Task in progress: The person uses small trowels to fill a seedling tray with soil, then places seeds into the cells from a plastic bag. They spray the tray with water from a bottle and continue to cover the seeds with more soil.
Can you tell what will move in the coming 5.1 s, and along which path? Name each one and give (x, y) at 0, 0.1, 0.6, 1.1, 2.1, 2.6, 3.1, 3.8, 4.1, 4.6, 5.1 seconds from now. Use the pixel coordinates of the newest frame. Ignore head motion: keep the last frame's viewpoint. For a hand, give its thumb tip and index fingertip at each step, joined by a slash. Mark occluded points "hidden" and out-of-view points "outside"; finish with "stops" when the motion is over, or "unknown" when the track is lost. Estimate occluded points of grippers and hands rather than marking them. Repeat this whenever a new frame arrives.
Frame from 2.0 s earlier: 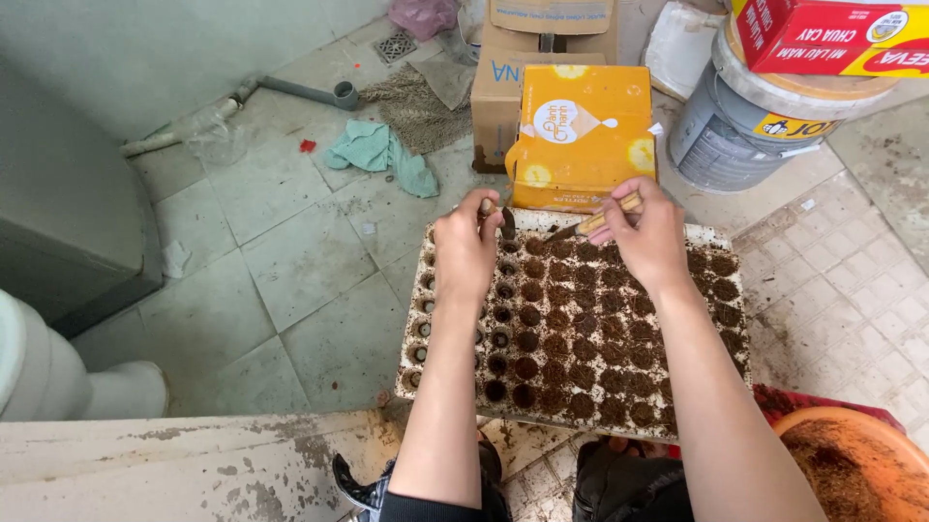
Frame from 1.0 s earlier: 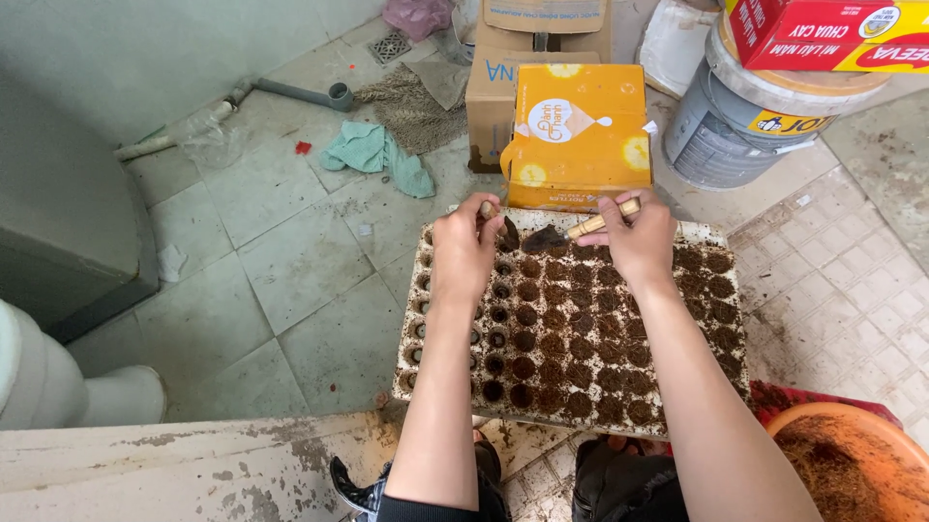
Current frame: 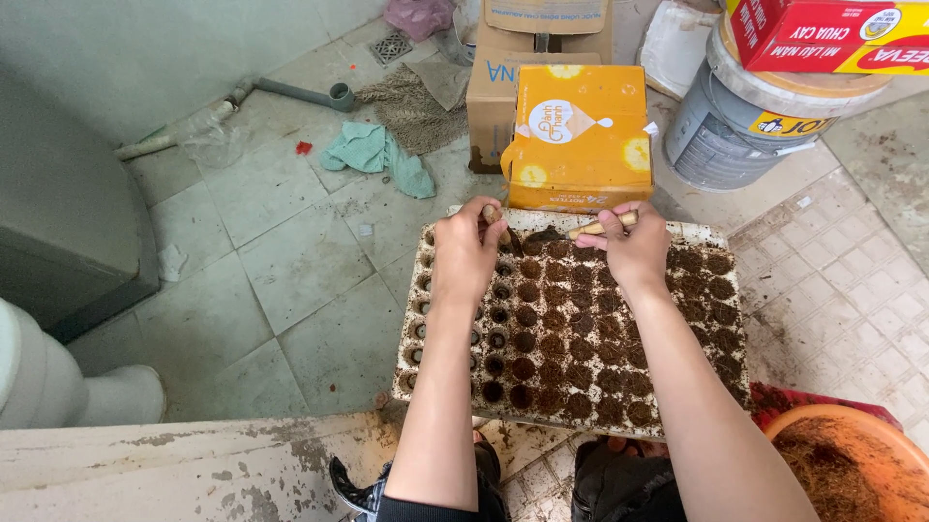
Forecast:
small wooden-handled trowel with soil-stained blade: (572, 233) (573, 232) (592, 219) (578, 227) (562, 224) (556, 234) stops
left hand: (502, 229)/(503, 215) (503, 231)/(503, 216) (500, 228)/(502, 212) (509, 229)/(515, 217) (529, 242)/(533, 228) (527, 244)/(532, 233) (526, 242)/(530, 228) (521, 242)/(526, 227) (521, 232)/(524, 217) (512, 240)/(514, 219) (511, 239)/(512, 216)
right hand: (610, 212)/(616, 210) (613, 207)/(620, 206) (627, 197)/(627, 199) (599, 216)/(587, 215) (579, 216)/(571, 207) (567, 227)/(561, 221) (566, 226)/(559, 218) (576, 221)/(570, 216) stops

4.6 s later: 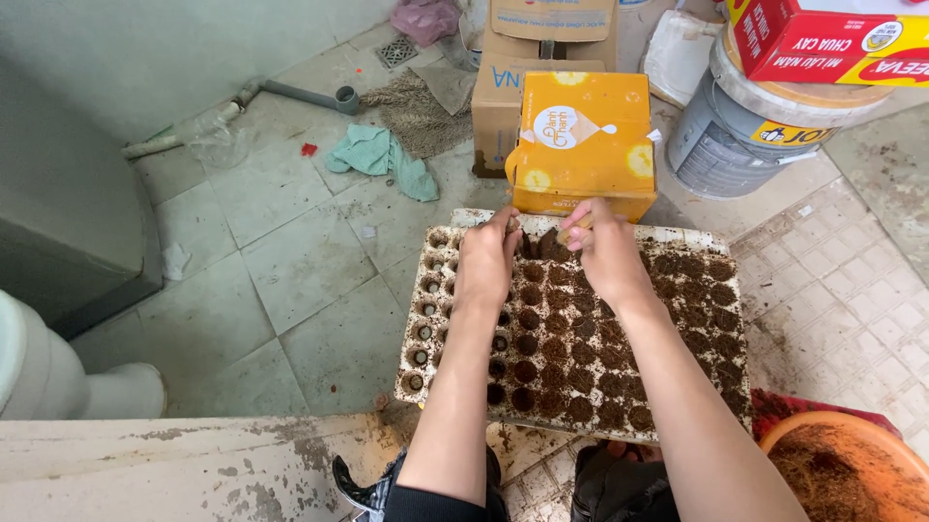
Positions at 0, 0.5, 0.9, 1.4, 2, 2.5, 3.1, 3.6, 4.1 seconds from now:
small wooden-handled trowel with soil-stained blade: (565, 236) (565, 237) (569, 234) (557, 254) (562, 234) (565, 236) (566, 239) (566, 229) (567, 238)
right hand: (574, 229)/(571, 225) (576, 230)/(572, 225) (587, 221)/(583, 217) (566, 237)/(562, 234) (578, 224)/(572, 219) (576, 225)/(574, 222) (580, 229)/(575, 225) (589, 213)/(585, 209) (582, 231)/(576, 218)

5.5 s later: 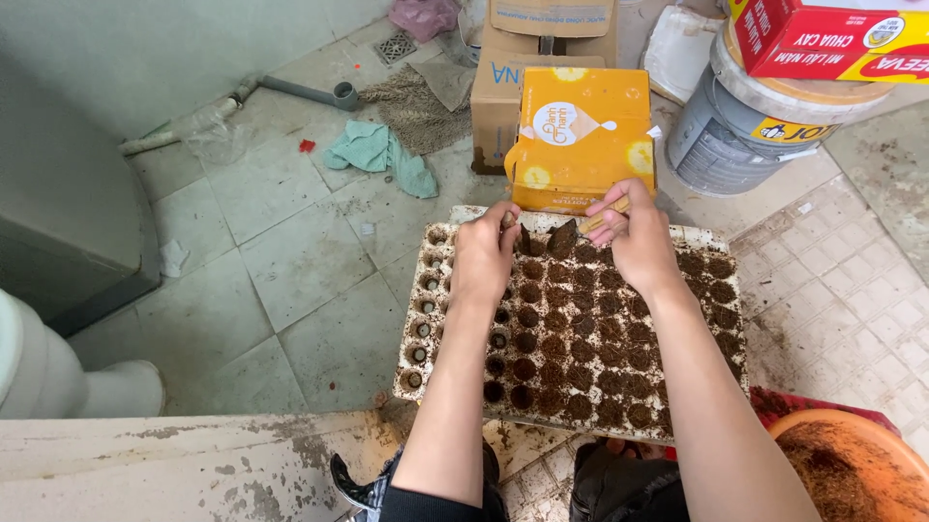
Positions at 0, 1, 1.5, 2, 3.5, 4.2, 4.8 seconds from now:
small wooden-handled trowel with dark blade: (520, 232) (522, 233) (518, 230) (517, 251) (512, 268) (509, 295) (509, 315)
small wooden-handled trowel with soil-stained blade: (584, 228) (573, 231) (565, 231) (560, 250) (562, 262) (552, 287) (550, 305)
left hand: (516, 234)/(521, 219) (520, 238)/(527, 228) (513, 233)/(521, 224) (515, 240)/(520, 232) (507, 253)/(514, 239) (505, 273)/(512, 267) (503, 295)/(509, 292)
right hand: (607, 212)/(604, 206) (591, 225)/(578, 221) (585, 217)/(579, 214) (574, 233)/(569, 235) (576, 236)/(568, 238) (557, 261)/(548, 265) (558, 282)/(548, 289)

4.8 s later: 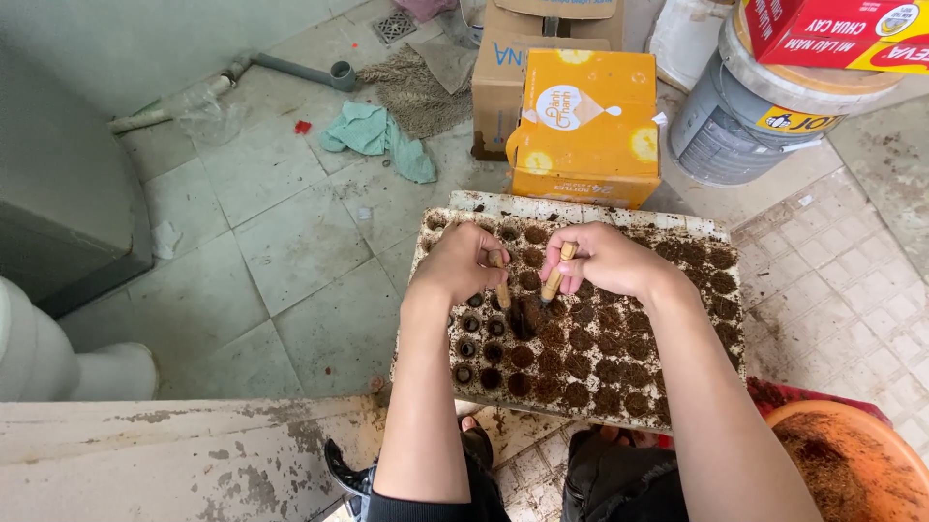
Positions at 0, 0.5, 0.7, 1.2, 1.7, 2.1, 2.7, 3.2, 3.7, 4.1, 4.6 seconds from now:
small wooden-handled trowel with dark blade: (507, 302) (505, 327) (506, 317) (572, 302) (585, 356) (578, 362) stops
small wooden-handled trowel with soil-stained blade: (549, 291) (542, 318) (551, 303) (707, 378) (675, 411) stops
left hand: (502, 281)/(507, 278) (504, 295)/(504, 288) (501, 288)/(505, 278) (599, 328)/(587, 313) (564, 415)/(566, 393) outside/(559, 511) outside/(540, 513) (530, 508)/(530, 485) (527, 493)/(526, 464) stops
right hand: (558, 268)/(548, 276) (553, 298)/(541, 304) (564, 281)/(550, 287) (726, 406)/(732, 398) (689, 486)/(701, 466) outside outside (902, 474)/(899, 442) (881, 462)/(871, 446) (876, 456)/(857, 438) (874, 462)/(863, 469)

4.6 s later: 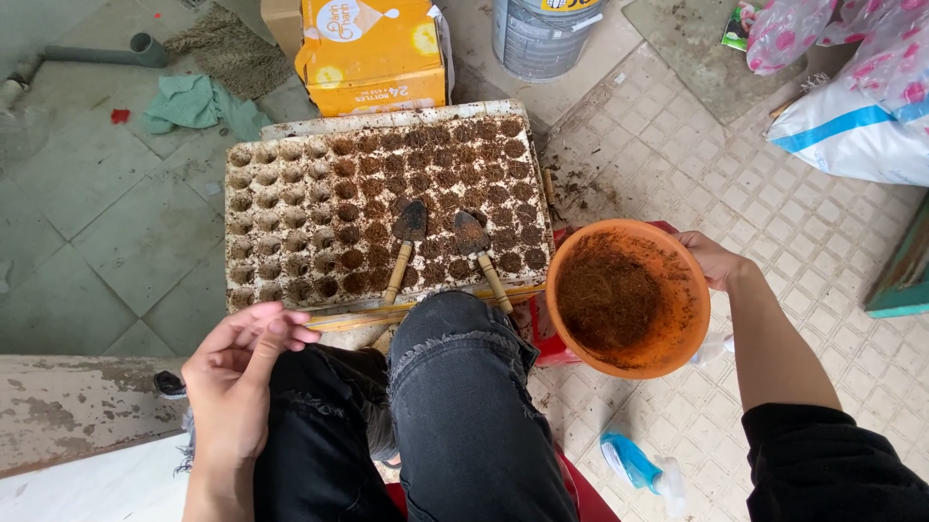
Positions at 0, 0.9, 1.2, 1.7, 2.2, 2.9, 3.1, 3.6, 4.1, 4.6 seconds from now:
small clear plastic bag of seeds: hidden (673, 236) (746, 215) (468, 244) (318, 322) (333, 308) (316, 306) (354, 224) (343, 199) (365, 216)
left hand: (280, 324)/(284, 308) (276, 322)/(281, 303) (273, 337)/(280, 317) (287, 397)/(282, 357) (290, 331)/(311, 319) (301, 331)/(322, 317) (329, 328)/(327, 324) (334, 232)/(328, 213) (311, 220)/(314, 210) (329, 240)/(333, 230)
right hand: (652, 257)/(646, 266) (693, 234)/(677, 222) (772, 198)/(757, 185) (494, 188)/(462, 150) (295, 284)/(275, 268) (339, 317)/(326, 305) (327, 344)/(323, 309) (357, 267)/(360, 236) (345, 229)/(348, 205) (377, 223)/(379, 195)

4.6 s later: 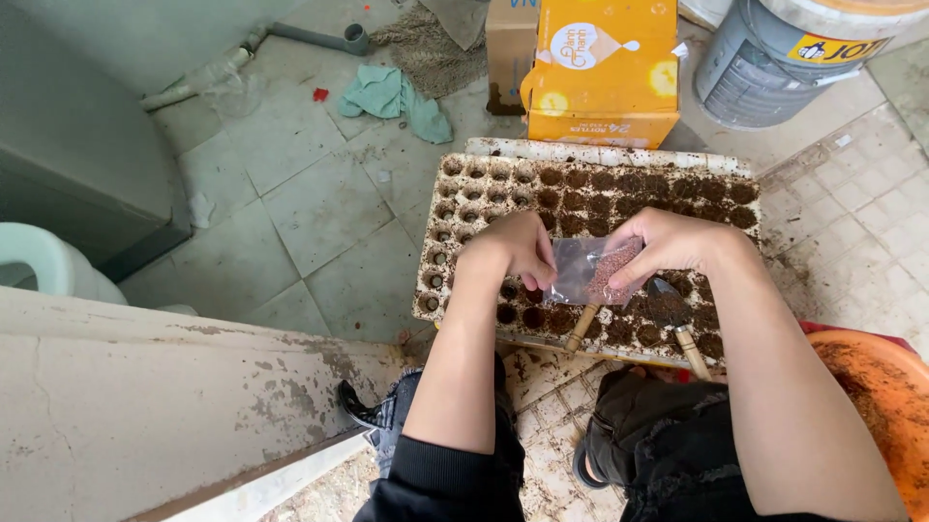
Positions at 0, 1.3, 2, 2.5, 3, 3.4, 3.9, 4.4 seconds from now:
left hand: (553, 287)/(556, 277) (548, 291)/(547, 287) (546, 288)/(545, 284) (547, 291)/(543, 282) stops
right hand: (610, 284)/(605, 249) (586, 296)/(583, 265) (590, 292)/(584, 259) (588, 291)/(580, 259) (590, 289)/(579, 260) (588, 293)/(578, 263) (598, 286)/(580, 249) (587, 292)/(579, 259)

